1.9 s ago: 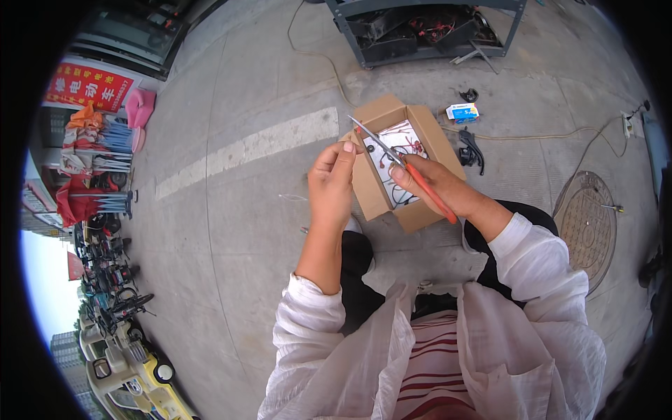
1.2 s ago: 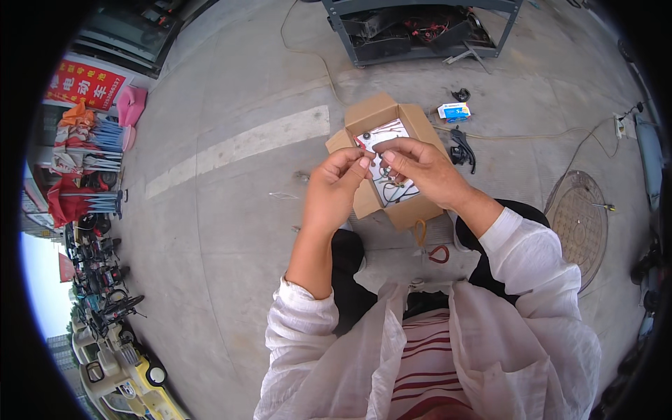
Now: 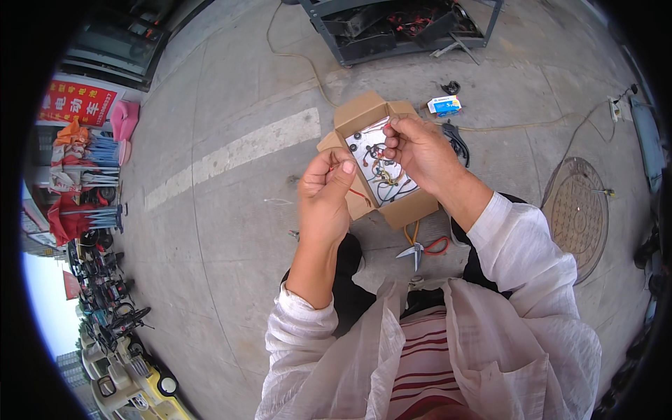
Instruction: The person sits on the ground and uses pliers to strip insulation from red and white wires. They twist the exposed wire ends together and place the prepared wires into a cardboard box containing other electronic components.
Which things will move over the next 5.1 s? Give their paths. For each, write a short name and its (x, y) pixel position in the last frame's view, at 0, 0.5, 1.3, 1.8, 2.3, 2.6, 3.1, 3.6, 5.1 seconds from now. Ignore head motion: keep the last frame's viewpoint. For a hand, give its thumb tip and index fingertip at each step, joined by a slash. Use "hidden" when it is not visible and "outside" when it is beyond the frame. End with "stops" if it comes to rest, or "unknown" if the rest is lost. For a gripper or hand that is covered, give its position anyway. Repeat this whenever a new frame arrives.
short red wire with stripped ends: (348, 187) (334, 191) (346, 191) (358, 171) (365, 172) (337, 193) (310, 160) (330, 177) (357, 178)
left hand: (351, 157)/(352, 157) (328, 149)/(336, 150) (346, 165)/(358, 156) (355, 163)/(366, 171) (363, 165)/(373, 172) (334, 168)/(344, 155) (329, 153)/(345, 164) (328, 149)/(347, 144) (384, 175)/(387, 170)
right hand: (392, 121)/(388, 129) (392, 121)/(385, 125) (370, 156)/(367, 148) (377, 134)/(374, 135) (399, 104)/(395, 108) (461, 59)/(459, 61) (376, 145)/(379, 147) (371, 157)/(374, 157) (357, 176)/(364, 169)

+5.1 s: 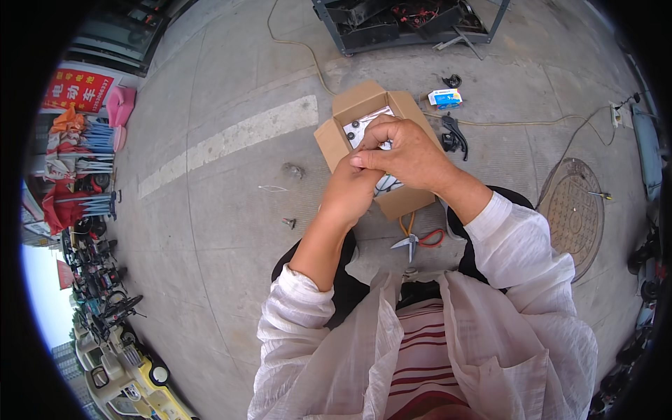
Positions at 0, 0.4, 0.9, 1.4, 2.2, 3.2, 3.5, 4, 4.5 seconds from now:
short red wire with stripped ends: (357, 164) (357, 161) (358, 162) (360, 163) (360, 164) (343, 177) (342, 164) (353, 159) (352, 160)
left hand: (385, 162)/(389, 157) (378, 159)/(376, 161) (379, 159)/(379, 160) (382, 156)/(382, 158) (378, 156)/(386, 150) (358, 142)/(361, 145) (365, 147)/(370, 148) (375, 151)/(377, 141) (375, 152)/(377, 140)
right hand: (358, 162)/(364, 155) (361, 149)/(365, 143) (362, 146)/(367, 141) (362, 147)/(365, 144) (372, 144)/(372, 137) (374, 137)/(373, 134) (374, 131)/(371, 122) (361, 142)/(362, 135) (360, 146)/(362, 144)

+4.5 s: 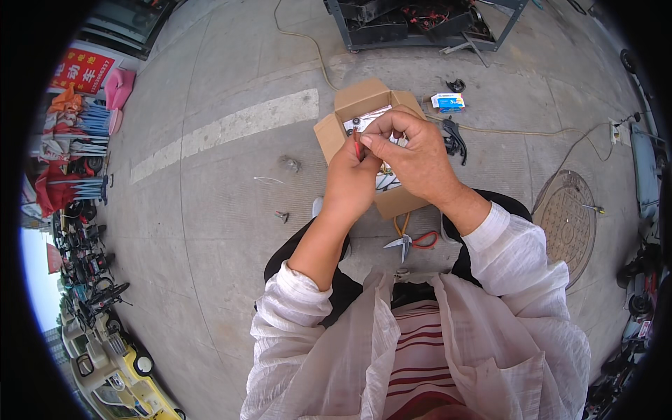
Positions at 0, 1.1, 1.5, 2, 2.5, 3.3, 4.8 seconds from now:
short red wire with stripped ends: (358, 155) (359, 157) (353, 158) (348, 171) (346, 156) (355, 153) (355, 153)
left hand: (381, 150)/(383, 137) (374, 148)/(377, 145) (371, 148)/(375, 151) (361, 135)/(365, 139) (367, 140)/(370, 143) stops
right hand: (368, 141)/(370, 139) (375, 141)/(378, 134) (438, 70)/(445, 69) (376, 135)/(379, 129) (372, 127)/(375, 119) (372, 130)/(369, 129) (369, 139)/(374, 134)

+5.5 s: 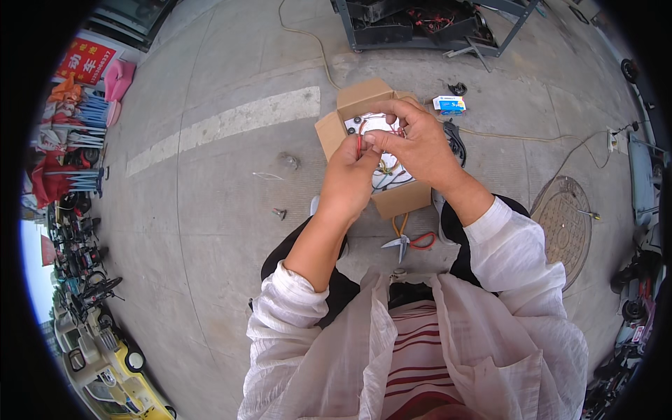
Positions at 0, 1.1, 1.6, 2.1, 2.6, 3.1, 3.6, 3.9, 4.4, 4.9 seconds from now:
short red wire with stripped ends: (358, 153) (365, 152) (366, 160) (363, 172) (371, 174) (376, 176) (359, 166) (316, 145) (316, 136) (316, 135)
left hand: (378, 142)/(383, 146) (383, 150)/(383, 153) (389, 153)/(388, 158) (384, 157)/(382, 161) (386, 162)/(386, 163) (396, 165)/(395, 169) (363, 139)/(365, 147) (298, 121)/(303, 127) (306, 114)/(306, 120) (298, 116)/(301, 122)
right hand: (373, 132)/(376, 112) (402, 106)/(407, 100) (386, 128)/(376, 117) (398, 137)/(397, 126) (398, 144)/(400, 137) (389, 139)/(388, 137) (393, 121)/(394, 116) (366, 168)/(368, 159) (368, 161)/(368, 152) (370, 148)/(374, 141)

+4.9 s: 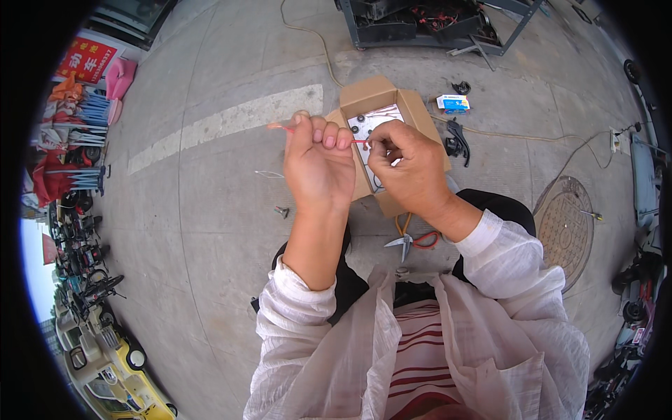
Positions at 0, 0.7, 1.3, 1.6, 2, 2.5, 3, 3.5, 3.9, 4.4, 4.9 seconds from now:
short red wire with stripped ends: (320, 134) (313, 130) (322, 128) (317, 129) (326, 127) (323, 127) (319, 130) (301, 138) (343, 139) (373, 145) (380, 150)
left hand: (301, 115)/(305, 121) (291, 109)/(297, 113) (310, 109)/(319, 109) (292, 109)/(300, 117) (305, 107)/(315, 115) (289, 109)/(296, 109) (288, 110)/(298, 113) (283, 119)/(294, 115) (358, 123)/(362, 129) (386, 137)/(385, 140) (392, 149)/(394, 158)
right hand: (375, 147)/(379, 140) (376, 147)/(376, 133) (376, 147)/(380, 139) (381, 141)/(387, 132) (386, 136)/(394, 128) (393, 132)/(386, 132) (383, 147)/(382, 142) (426, 98)/(423, 98) (403, 112)/(401, 101) (391, 133)/(390, 131) (401, 126)/(404, 120)

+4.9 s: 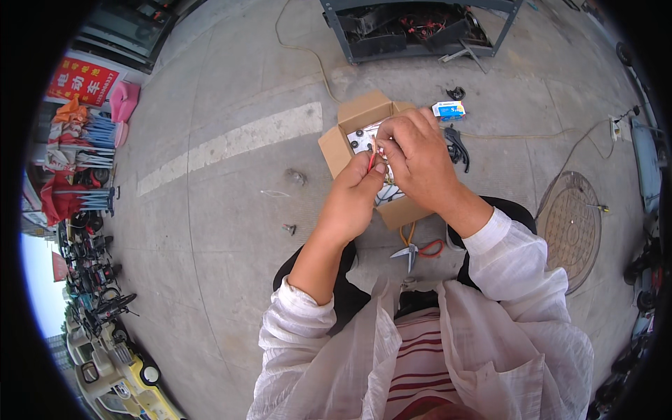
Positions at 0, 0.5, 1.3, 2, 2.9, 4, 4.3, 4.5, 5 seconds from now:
short red wire with stripped ends: (370, 166) (367, 183) (343, 180) (353, 183) (319, 152) (300, 158) (273, 164) (272, 166) (289, 190)
left hand: (381, 164)/(385, 172) (383, 174)/(380, 181) (348, 146)/(351, 152) (359, 148)/(362, 153) (303, 127)/(313, 130) (264, 138)/(271, 135) (233, 152)/(238, 147) (233, 157)/(236, 157) (266, 170)/(271, 167)
right hand: (387, 142)/(389, 136) (374, 146)/(373, 146) (378, 153)/(379, 146) (375, 150)/(374, 142) (360, 180)/(363, 172) (360, 169)/(360, 168) (391, 136)/(388, 144) (398, 223)/(408, 221) (422, 263)/(429, 248)

